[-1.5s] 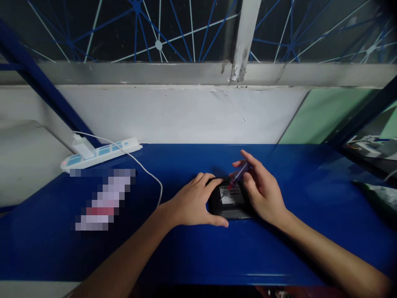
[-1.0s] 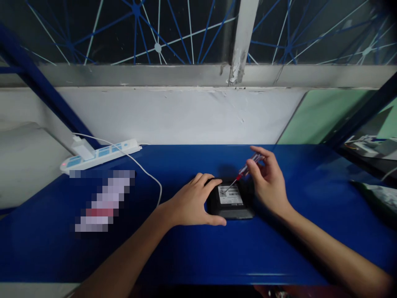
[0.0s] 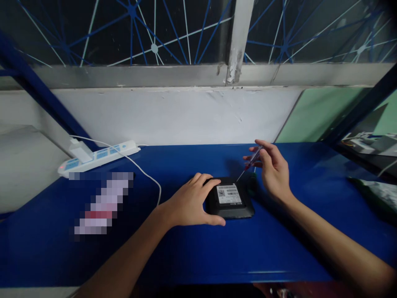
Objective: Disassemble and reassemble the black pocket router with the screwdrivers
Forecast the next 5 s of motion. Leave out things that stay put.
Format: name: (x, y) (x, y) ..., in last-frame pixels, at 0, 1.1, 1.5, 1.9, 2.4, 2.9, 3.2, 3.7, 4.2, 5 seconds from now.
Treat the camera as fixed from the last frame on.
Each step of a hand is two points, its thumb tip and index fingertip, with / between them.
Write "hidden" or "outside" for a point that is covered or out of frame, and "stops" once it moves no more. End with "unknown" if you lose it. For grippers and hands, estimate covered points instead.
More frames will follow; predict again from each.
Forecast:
black pocket router body with green circuit board: (231, 203) (231, 203) (231, 203) (230, 203) (230, 203) (230, 202) (230, 203) (229, 203) (223, 194) (223, 194)
black router cover with white label: (229, 196) (229, 196) (229, 196) (229, 196) (229, 196) (229, 196) (229, 196) (228, 196) (222, 188) (222, 188)
small blue and red screwdriver: (249, 163) (249, 164) (248, 164) (248, 164) (248, 165) (248, 164) (249, 165) (248, 163) (248, 169) (247, 173)
left hand: (226, 228)/(221, 181) (226, 227)/(222, 182) (226, 227)/(222, 181) (226, 227)/(222, 181) (226, 227)/(221, 182) (226, 227)/(221, 181) (225, 226)/(221, 181) (223, 224)/(220, 181) (218, 212)/(216, 177) (218, 212)/(216, 176)
right hand: (259, 150)/(255, 142) (251, 153)/(254, 144) (254, 153)/(254, 144) (256, 152)/(255, 141) (250, 154)/(254, 145) (255, 154)/(253, 143) (250, 155)/(252, 147) (252, 155)/(252, 141) (249, 159)/(249, 145) (250, 159)/(249, 152)

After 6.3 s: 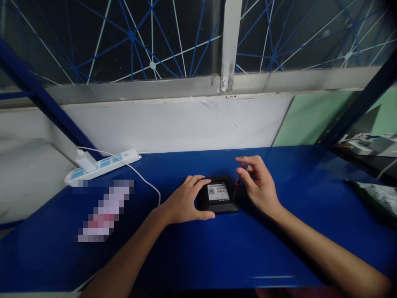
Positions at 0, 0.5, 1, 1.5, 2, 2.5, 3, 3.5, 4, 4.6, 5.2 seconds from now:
small blue and red screwdriver: (239, 178) (239, 177) (240, 178) (240, 178) (241, 179) (241, 174) (225, 185) stops
left hand: (214, 218)/(212, 182) (214, 216)/(212, 182) (215, 215)/(213, 182) (217, 217)/(213, 181) (217, 217)/(214, 181) (218, 219)/(215, 181) (221, 226)/(218, 184) stops
right hand: (237, 169)/(235, 160) (243, 167)/(235, 159) (244, 168)/(236, 160) (240, 168)/(239, 162) (241, 165)/(238, 156) (245, 164)/(244, 152) (231, 179)/(231, 168) (234, 178)/(233, 166) (230, 180)/(230, 169) (232, 177)/(229, 166) (231, 179)/(231, 173)

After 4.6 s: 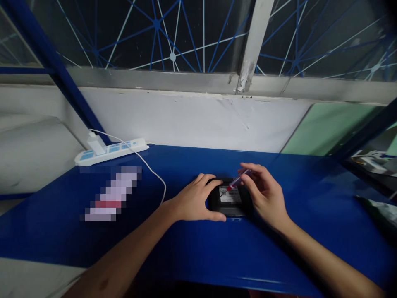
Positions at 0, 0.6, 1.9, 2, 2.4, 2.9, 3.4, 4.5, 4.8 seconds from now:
black pocket router body with green circuit board: (230, 202) (229, 202) (229, 202) (229, 202) (228, 202) (228, 202) (225, 197) (217, 188) (223, 184)
black router cover with white label: (230, 195) (229, 195) (229, 195) (229, 196) (228, 195) (228, 195) (225, 191) (217, 182) (222, 178)
small blue and red screwdriver: (235, 183) (236, 185) (236, 184) (237, 183) (236, 181) (238, 178) (271, 181) (268, 178) (268, 178)
black and green screwdriver: (261, 188) (261, 188) (261, 188) (261, 188) (261, 188) (261, 188) (261, 188) (247, 179) (266, 158)
left hand: (226, 223)/(224, 183) (225, 223)/(224, 183) (224, 222)/(223, 182) (224, 223)/(223, 181) (223, 223)/(223, 182) (224, 221)/(224, 182) (217, 213)/(220, 179) (211, 201)/(209, 172) (223, 197)/(217, 171)
right hand: (243, 177)/(241, 166) (241, 179)/(243, 173) (239, 180)/(238, 169) (238, 180)/(240, 167) (239, 181)/(242, 167) (239, 181)/(240, 162) (263, 160)/(264, 156) (242, 186)/(237, 175) (258, 158)/(264, 153)

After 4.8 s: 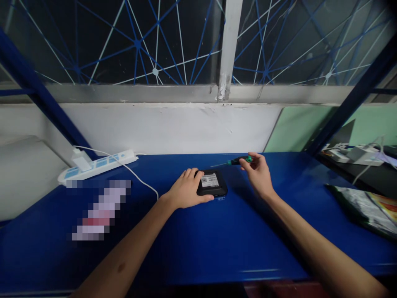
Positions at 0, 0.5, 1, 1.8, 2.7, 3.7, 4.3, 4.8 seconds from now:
black and green screwdriver: (239, 161) (247, 160) (244, 162) (242, 162) (259, 192) (253, 191) (252, 190) (267, 192)
left hand: (211, 199)/(205, 176) (209, 198)/(206, 172) (208, 199)/(207, 172) (207, 198)/(207, 171) (208, 201)/(206, 170) (208, 206)/(203, 167) stops
right hand: (240, 160)/(246, 154) (250, 150)/(253, 144) (247, 153)/(251, 146) (253, 154)/(250, 148) (270, 193)/(269, 188) (265, 196)/(258, 189) (264, 193)/(256, 186) (281, 199)/(276, 191)

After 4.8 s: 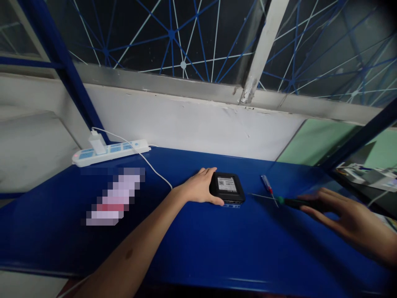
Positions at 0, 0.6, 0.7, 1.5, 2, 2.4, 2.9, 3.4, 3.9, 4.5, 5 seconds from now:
black pocket router body with green circuit board: (228, 191) (230, 193) (231, 194) (236, 196) (240, 199) (242, 197) (244, 196) (244, 197) (256, 195) (243, 196) (253, 184)
black router cover with white label: (227, 185) (227, 188) (228, 188) (231, 192) (233, 195) (235, 194) (233, 190) (231, 188) (231, 190) (218, 176) (219, 175)
black and green screwdriver: (290, 202) (267, 200) (268, 200) hidden hidden hidden hidden hidden hidden hidden hidden
left hand: (224, 208)/(218, 168) (223, 209)/(221, 170) (224, 209)/(222, 171) (229, 215)/(227, 175) (231, 221)/(231, 177) (233, 220)/(232, 177) (228, 213)/(227, 172) (225, 210)/(225, 169) (231, 212)/(241, 171) (224, 195)/(225, 159) (226, 195)/(223, 159)
right hand: (304, 211)/(297, 202) (268, 208)/(275, 207) (265, 202)/(271, 197) (233, 172)/(237, 180) (235, 172)/(239, 183) (235, 211)/(230, 179) (241, 220)/(236, 170) (238, 212)/(238, 165) (234, 216)/(238, 166) (236, 220)/(234, 171) (239, 200)/(243, 166)

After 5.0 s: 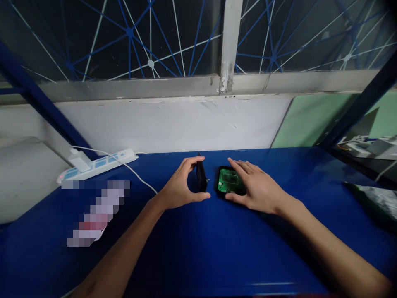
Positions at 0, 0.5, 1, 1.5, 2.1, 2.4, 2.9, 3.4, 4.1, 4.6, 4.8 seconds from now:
black pocket router body with green circuit board: (231, 182) (213, 193) (213, 193) (213, 193) (213, 193) (213, 193) (223, 181) (230, 182) (231, 182) (232, 178) (230, 177)
black router cover with white label: (201, 175) (197, 172) (194, 170) (191, 170) (201, 179) (212, 198) (216, 212) (218, 219) stops
left hand: (210, 196)/(204, 158) (205, 191)/(195, 155) (191, 167)/(192, 150) (173, 153)/(185, 157) (203, 193)/(198, 162) (207, 227)/(210, 175) (209, 242)/(213, 184) (212, 248)/(218, 191) (223, 205)/(225, 189) (232, 197)/(230, 166) (228, 195)/(225, 164)
right hand: (227, 197)/(229, 160) (201, 207)/(197, 156) (199, 190)/(202, 153) (197, 187)/(200, 153) (211, 200)/(208, 155) (222, 223)/(215, 170) (229, 190)/(225, 179) (244, 175)/(243, 171) (244, 176)/(245, 172) (238, 181)/(241, 183) (229, 198)/(234, 188)

